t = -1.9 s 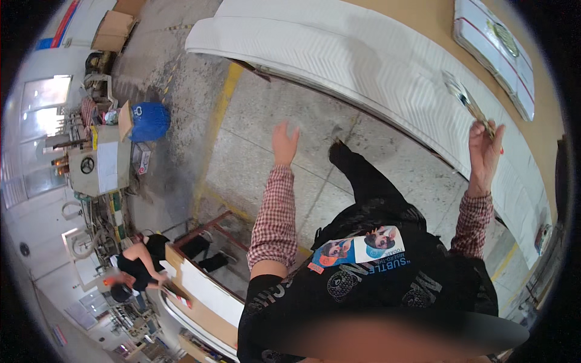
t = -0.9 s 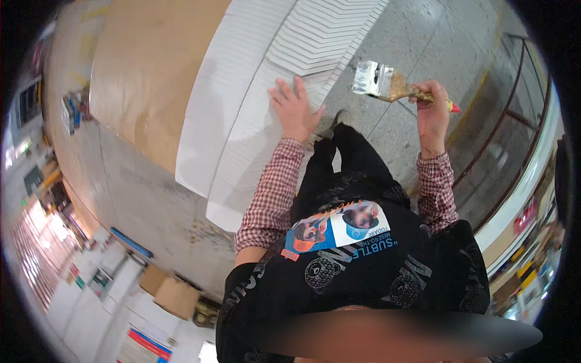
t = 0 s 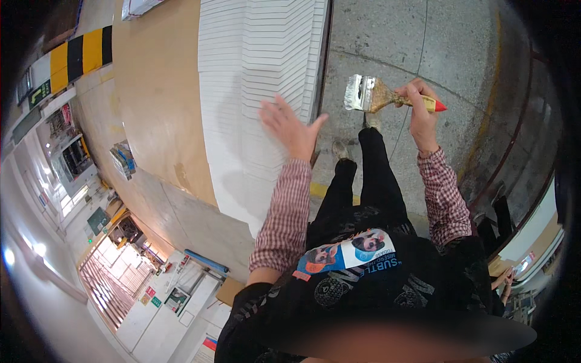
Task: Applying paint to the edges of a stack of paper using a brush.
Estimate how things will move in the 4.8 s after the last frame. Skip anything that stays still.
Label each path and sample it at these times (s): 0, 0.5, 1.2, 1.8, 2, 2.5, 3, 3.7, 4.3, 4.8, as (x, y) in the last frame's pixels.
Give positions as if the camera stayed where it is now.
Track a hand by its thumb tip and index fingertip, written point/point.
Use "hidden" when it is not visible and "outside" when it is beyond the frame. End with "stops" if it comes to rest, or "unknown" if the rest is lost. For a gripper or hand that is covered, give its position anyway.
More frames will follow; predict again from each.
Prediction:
wide paintbrush with red-tipped wooden handle: (390, 97) (376, 87) (376, 103) (378, 93) (376, 112) (383, 102) (381, 107) (385, 85) (383, 118) (377, 107)
left hand: (321, 117)/(277, 98) (308, 117)/(283, 94) (317, 128)/(297, 104) (322, 127)/(300, 103) (320, 123)/(296, 99) (320, 151)/(287, 130) (315, 149)/(295, 128) (316, 148)/(295, 126) (326, 149)/(294, 134) (312, 158)/(294, 137)
right hand: (409, 87)/(403, 95) (389, 76)/(387, 85) (382, 86)/(382, 95) (390, 83)/(386, 91) (385, 96)/(381, 105) (391, 89)/(390, 97) (385, 96)/(387, 104) (396, 74)/(393, 83) (392, 105)/(389, 112) (385, 97)/(383, 105)

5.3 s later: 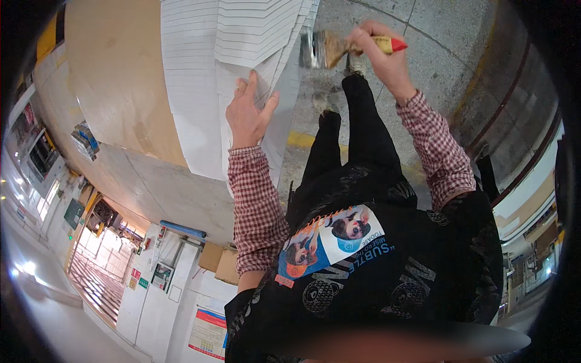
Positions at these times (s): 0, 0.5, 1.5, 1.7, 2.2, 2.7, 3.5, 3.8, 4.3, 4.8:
wide paintbrush with red-tipped wooden handle: (350, 47) (347, 57) (346, 52) (351, 61) (352, 56) (354, 76) (346, 66) (350, 69) (346, 72) (357, 97)
left hand: (278, 95)/(251, 73) (281, 88)/(249, 65) (268, 113)/(245, 88) (271, 112)/(247, 87) (274, 109)/(249, 85) (290, 95)/(251, 79) (269, 124)/(247, 98) (273, 119)/(251, 94) (276, 114)/(250, 89) (290, 114)/(254, 101)
right hand: (357, 30)/(360, 41) (352, 41)/(352, 48) (356, 39)/(353, 47) (360, 50)/(357, 57) (367, 45)/(362, 51) (370, 63)/(363, 68) (360, 50)/(356, 59) (389, 64)/(378, 72) (359, 61)/(357, 69) (373, 88)/(367, 90)

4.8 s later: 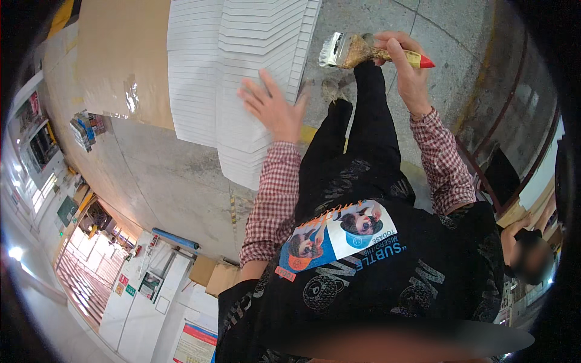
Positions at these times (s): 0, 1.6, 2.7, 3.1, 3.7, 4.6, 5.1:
wide paintbrush with red-tipped wooden handle: (372, 53) (366, 61) (367, 87) (373, 77) (364, 94) (368, 87) (373, 92)
left hand: (300, 91)/(263, 73) (278, 120)/(250, 97) (300, 117)/(260, 99) (285, 132)/(262, 104) (292, 114)/(264, 86) (287, 120)/(269, 89) (295, 96)/(272, 68)
right hand: (388, 41)/(381, 47) (374, 58)/(375, 62) (374, 83)/(378, 86) (381, 77)/(377, 76) (369, 89)/(369, 90) (377, 82)/(380, 87) (383, 89)/(380, 90)

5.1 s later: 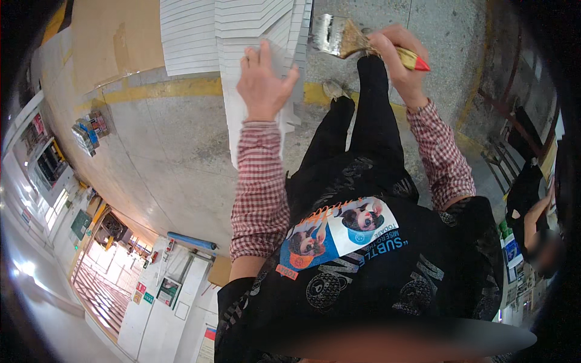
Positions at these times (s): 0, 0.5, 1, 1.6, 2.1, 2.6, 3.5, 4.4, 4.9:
wide paintbrush with red-tipped wooden handle: (368, 44) (373, 45) (366, 32) (368, 55) (357, 82) (361, 73) (389, 60) (446, 16) hidden
left hand: (293, 67)/(266, 42) (302, 75)/(268, 42) (286, 86)/(272, 50) (289, 76)/(274, 40) (293, 81)/(272, 45) (296, 80)/(274, 46) (287, 96)/(268, 62) (197, 71)/(177, 75) outside
right hand: (377, 39)/(375, 42) (384, 38)/(383, 42) (379, 27)/(379, 35) (375, 52)/(372, 52) (362, 74)/(366, 74) (359, 72)/(366, 69) (395, 53)/(399, 55) (476, 32)/(467, 29) unknown

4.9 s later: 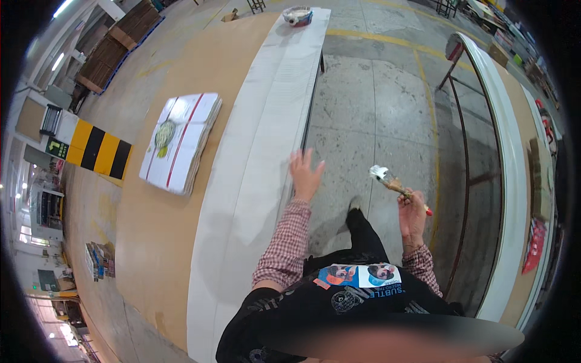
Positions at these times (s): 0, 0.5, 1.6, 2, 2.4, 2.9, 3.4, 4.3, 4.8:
wide paintbrush with red-tipped wooden handle: (398, 188) (370, 99) (344, 64) (344, 63) (343, 68) (344, 72) (345, 78) (344, 85) (343, 89)
left hand: (321, 165)/(309, 153) (307, 115)/(294, 109) (314, 99)/(308, 93) (312, 94)/(310, 90) (313, 95)/(311, 91) (313, 95)/(310, 93) (319, 113)/(305, 101) (316, 126)/(301, 114) (310, 119)/(304, 112)
right hand: (418, 194)/(411, 195) (384, 94)/(381, 96) (349, 60)/(348, 64) (347, 59)/(348, 63) (348, 64)/(348, 67) (347, 71)/(348, 72) (350, 76)/(351, 78) unknown

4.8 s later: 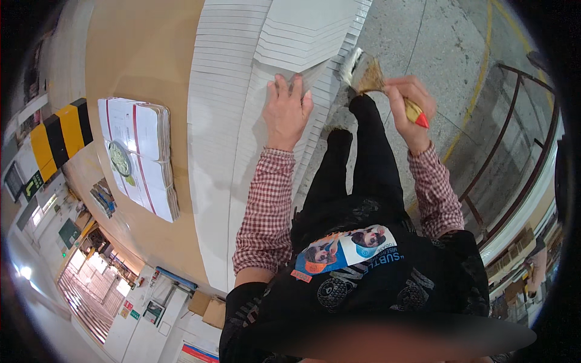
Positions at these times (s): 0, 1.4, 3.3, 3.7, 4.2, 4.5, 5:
wide paintbrush with red-tipped wooden handle: (382, 87) (385, 94) (311, 125) (310, 136) (304, 117) (301, 123) (337, 124)
left hand: (307, 93)/(298, 75) (287, 117)/(282, 99) (281, 151)/(257, 135) (281, 145)/(258, 130) (281, 149)/(253, 137) (281, 159)/(254, 154) (284, 139)/(275, 116)
right hand: (388, 91)/(388, 93) (375, 83)/(373, 76) (301, 114)/(293, 107) (305, 117)/(304, 112) (299, 114)/(304, 112) (295, 114)/(306, 107) (333, 116)/(345, 106)

